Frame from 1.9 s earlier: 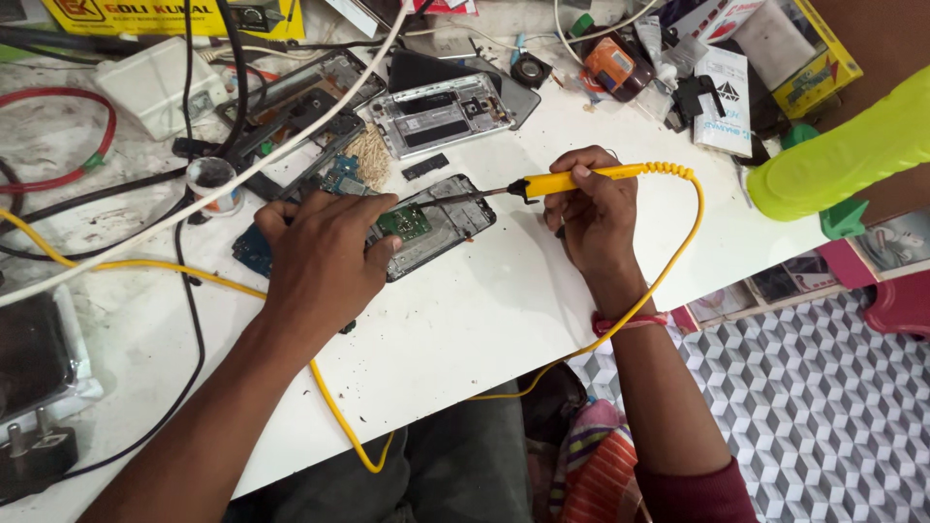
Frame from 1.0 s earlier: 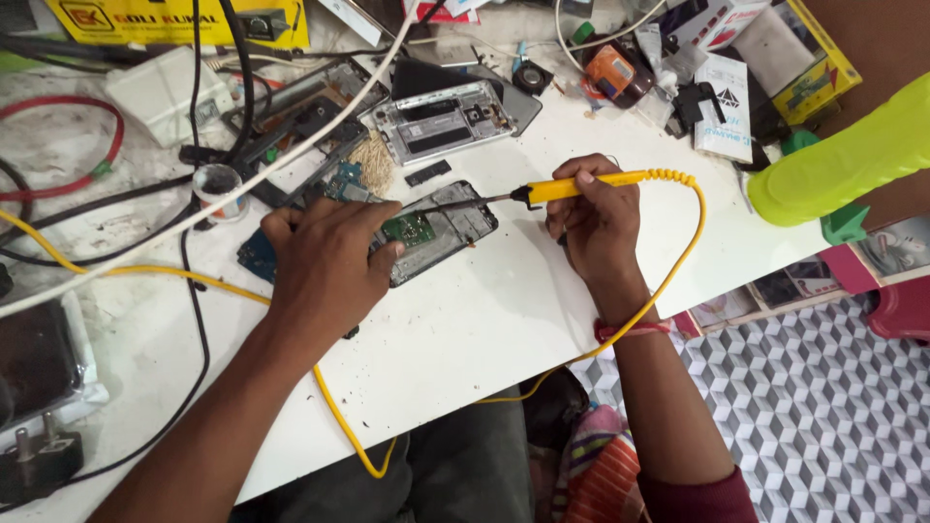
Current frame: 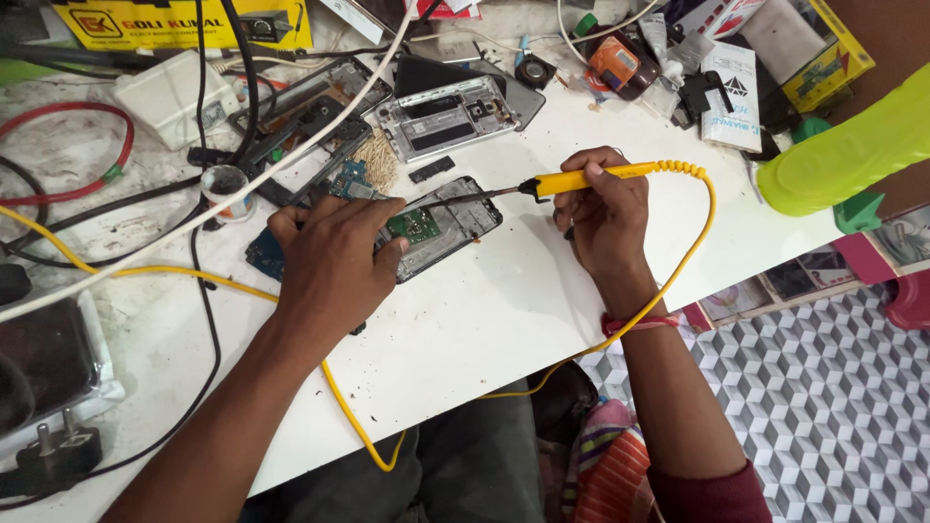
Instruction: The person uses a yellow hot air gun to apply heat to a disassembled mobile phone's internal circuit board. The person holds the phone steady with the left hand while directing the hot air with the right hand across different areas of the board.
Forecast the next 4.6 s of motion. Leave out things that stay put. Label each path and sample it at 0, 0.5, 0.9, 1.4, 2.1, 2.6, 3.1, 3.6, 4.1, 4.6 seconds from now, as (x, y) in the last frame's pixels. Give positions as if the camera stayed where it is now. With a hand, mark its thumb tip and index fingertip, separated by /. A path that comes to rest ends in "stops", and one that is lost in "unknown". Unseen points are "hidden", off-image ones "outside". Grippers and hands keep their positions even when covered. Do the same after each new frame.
yellow soldering iron: (562, 182) (564, 184) (563, 184) (563, 190) (564, 195) (564, 197) (560, 204) (563, 195) stops
right hand: (595, 167)/(572, 169) (600, 166)/(574, 170) (599, 172)/(574, 172) (599, 178)/(577, 179) (596, 180)/(592, 185) (594, 182)/(595, 190) (591, 190)/(597, 199) (597, 181)/(596, 191) (595, 181)/(597, 193) (597, 175)/(599, 185)

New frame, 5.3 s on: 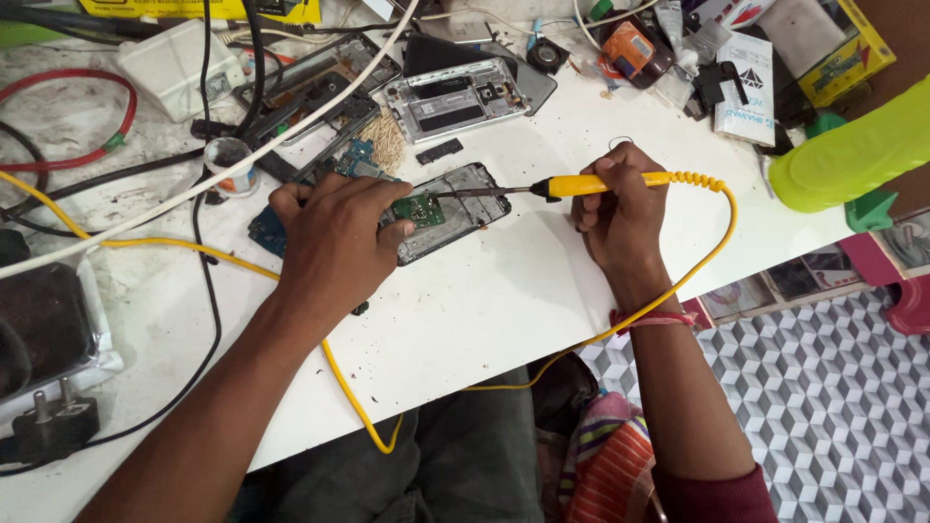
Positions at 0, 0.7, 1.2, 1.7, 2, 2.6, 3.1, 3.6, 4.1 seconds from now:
yellow soldering iron: (574, 185) (575, 186) (580, 190) (577, 189) (577, 189) (583, 202) (584, 198) (571, 201) (577, 197)
right hand: (607, 164)/(602, 178) (609, 164)/(614, 180) (613, 165)/(616, 181) (608, 166)/(613, 186) (609, 168)/(615, 187) (619, 179)/(613, 193) (623, 176)/(596, 190) (599, 180)/(576, 194) (610, 176)/(583, 195)

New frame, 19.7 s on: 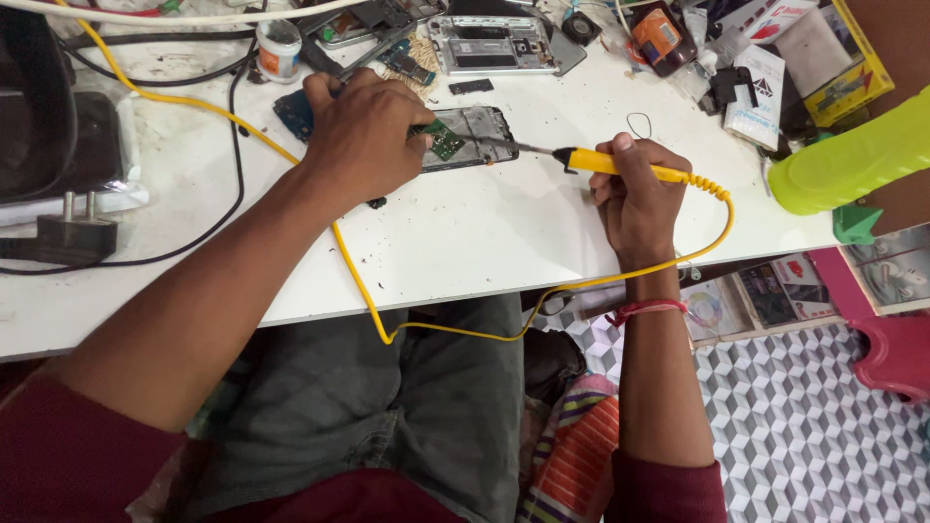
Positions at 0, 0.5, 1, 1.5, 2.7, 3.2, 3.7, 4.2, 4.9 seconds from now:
left hand: (423, 142)/(426, 128) (425, 143)/(427, 129) (423, 142)/(425, 131) (421, 142)/(423, 128) (400, 136)/(424, 129) stops
right hand: (624, 139)/(604, 157) (625, 140)/(605, 159) (624, 140)/(601, 160) (626, 140)/(603, 161) (639, 137)/(603, 156) (649, 141)/(607, 154) (642, 143)/(601, 157) (636, 150)/(594, 157) (647, 147)/(604, 154)

